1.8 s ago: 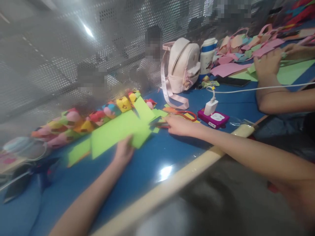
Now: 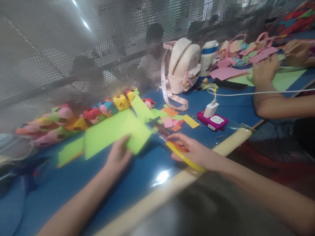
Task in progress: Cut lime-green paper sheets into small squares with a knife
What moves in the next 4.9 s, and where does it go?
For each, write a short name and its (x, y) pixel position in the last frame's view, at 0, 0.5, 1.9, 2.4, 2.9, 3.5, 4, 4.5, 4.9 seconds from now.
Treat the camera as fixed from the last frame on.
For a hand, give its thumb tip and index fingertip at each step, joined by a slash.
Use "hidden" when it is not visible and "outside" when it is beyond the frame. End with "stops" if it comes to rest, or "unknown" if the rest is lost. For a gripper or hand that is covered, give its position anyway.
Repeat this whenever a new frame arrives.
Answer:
folded lime-green paper piece: (138, 138) (140, 139) hidden (141, 141) (142, 142) stops
red and yellow scissors: (177, 148) (177, 151) (174, 150) (171, 148) (170, 145) (166, 143) (165, 142) stops
right hand: (168, 159)/(167, 143) (167, 160)/(165, 145) (164, 159)/(165, 145) (164, 156)/(163, 143) (162, 154)/(162, 142) (158, 152)/(159, 140) (157, 150)/(159, 139) (157, 149)/(160, 138) (158, 147)/(159, 138)

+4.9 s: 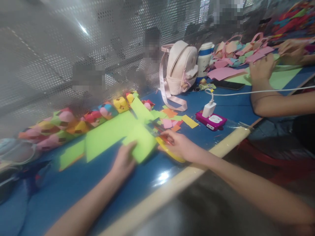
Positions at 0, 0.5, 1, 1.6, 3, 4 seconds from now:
folded lime-green paper piece: (141, 145) (143, 142) (138, 145) (133, 139) (132, 154) (132, 148)
red and yellow scissors: (164, 141) (177, 130) (181, 128) stops
left hand: (136, 144)/(136, 139) (134, 144)/(133, 139) (131, 140)/(129, 137) (126, 144)/(123, 138) (123, 145)/(120, 146) unknown
right hand: (158, 148)/(159, 139) (176, 129)/(176, 127) (141, 137)/(147, 136) (134, 132)/(143, 131) (139, 137)/(138, 135) (139, 136)/(139, 132)

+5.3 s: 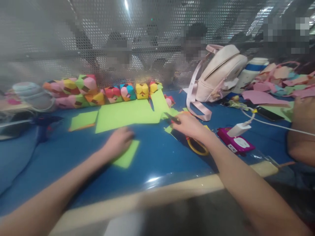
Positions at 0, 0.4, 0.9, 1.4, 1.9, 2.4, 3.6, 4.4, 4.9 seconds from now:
red-handled knife: (172, 119) (158, 125) (157, 135) (153, 139) (154, 141) (154, 143) (155, 147) (153, 152) (151, 155)
left hand: (130, 137)/(134, 137) (137, 151)/(133, 135) (138, 153)/(135, 133) (138, 152)/(134, 141) (139, 151)/(137, 143) (133, 142)/(134, 142) (136, 145)/(132, 144) stops
right hand: (173, 124)/(174, 126) (161, 131)/(159, 129) (164, 139)/(160, 136) (160, 141)/(154, 138) (160, 141)/(153, 140) (161, 144)/(154, 144) (160, 149)/(156, 152) (158, 155)/(152, 155) (156, 159)/(150, 159)

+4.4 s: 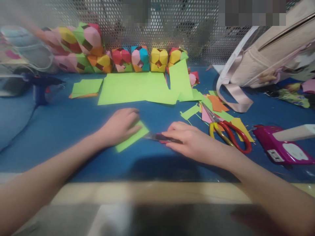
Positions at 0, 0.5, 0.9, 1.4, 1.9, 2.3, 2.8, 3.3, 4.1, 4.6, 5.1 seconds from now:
folded lime-green paper piece: (132, 136) (132, 136) (133, 136) (134, 137) (134, 136) (134, 136) (132, 137) (132, 132) (132, 135) (137, 130) (138, 130)
red-handled knife: (162, 138) (158, 142) (156, 144) (151, 148) (144, 151) (139, 152) (166, 125) (177, 119) (184, 127) stops
left hand: (141, 126)/(138, 124) (141, 126)/(138, 125) (141, 126)/(138, 124) (142, 127)/(139, 125) (142, 127)/(139, 125) (142, 126)/(139, 125) (140, 123)/(138, 123) (133, 132)/(131, 120) (137, 135)/(134, 121) (140, 143)/(135, 131) (140, 146)/(137, 131)
right hand: (167, 143)/(160, 141) (164, 146)/(157, 145) (161, 148)/(154, 147) (157, 152)/(149, 149) (153, 156)/(145, 153) (149, 158)/(140, 154) (173, 130)/(166, 128) (178, 123)/(174, 118) (165, 138)/(157, 137) (165, 137)/(157, 138) (167, 140)/(160, 139)

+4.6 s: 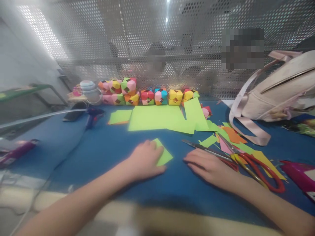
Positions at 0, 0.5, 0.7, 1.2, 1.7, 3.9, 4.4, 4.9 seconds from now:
folded lime-green paper piece: (161, 154) (163, 154) (156, 152) (160, 141) (176, 145) hidden hidden hidden
red-handled knife: (209, 153) (209, 153) (209, 153) (209, 153) (209, 153) (209, 153) (209, 153) (207, 141)
long lime-green paper strip: (173, 121) (173, 121) (173, 121) (173, 121) (173, 121) (160, 122) (156, 133) (164, 134)
left hand: (165, 167)/(159, 155) (165, 170)/(162, 155) (165, 167)/(162, 157) (152, 146)/(155, 145) (157, 142)/(163, 131) unknown
right hand: (190, 163)/(182, 163) (191, 166)/(184, 165) (189, 166)/(183, 165) (172, 152)/(170, 154) (179, 145)/(182, 143) (176, 148)/(181, 144) (171, 161)/(177, 152) (181, 144)/(179, 144)

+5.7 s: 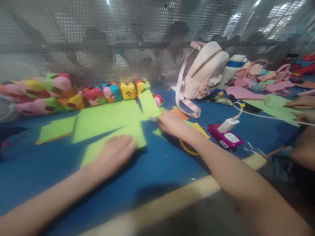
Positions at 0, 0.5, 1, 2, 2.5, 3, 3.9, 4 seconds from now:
red-handled knife: (158, 120) hidden hidden (167, 129) stops
long lime-green paper strip: (114, 146) (128, 141) (135, 143) (131, 143) stops
left hand: (129, 144)/(129, 151) (141, 146)/(138, 137) (130, 133)/(126, 135) (123, 135)/(125, 128) (125, 136)/(124, 128) (124, 139)/(125, 129) stops
right hand: (162, 122)/(160, 124) (145, 131)/(150, 132) (147, 118)/(151, 119) (145, 145)/(144, 149) (144, 148)/(144, 152) (144, 151)/(144, 155) stops

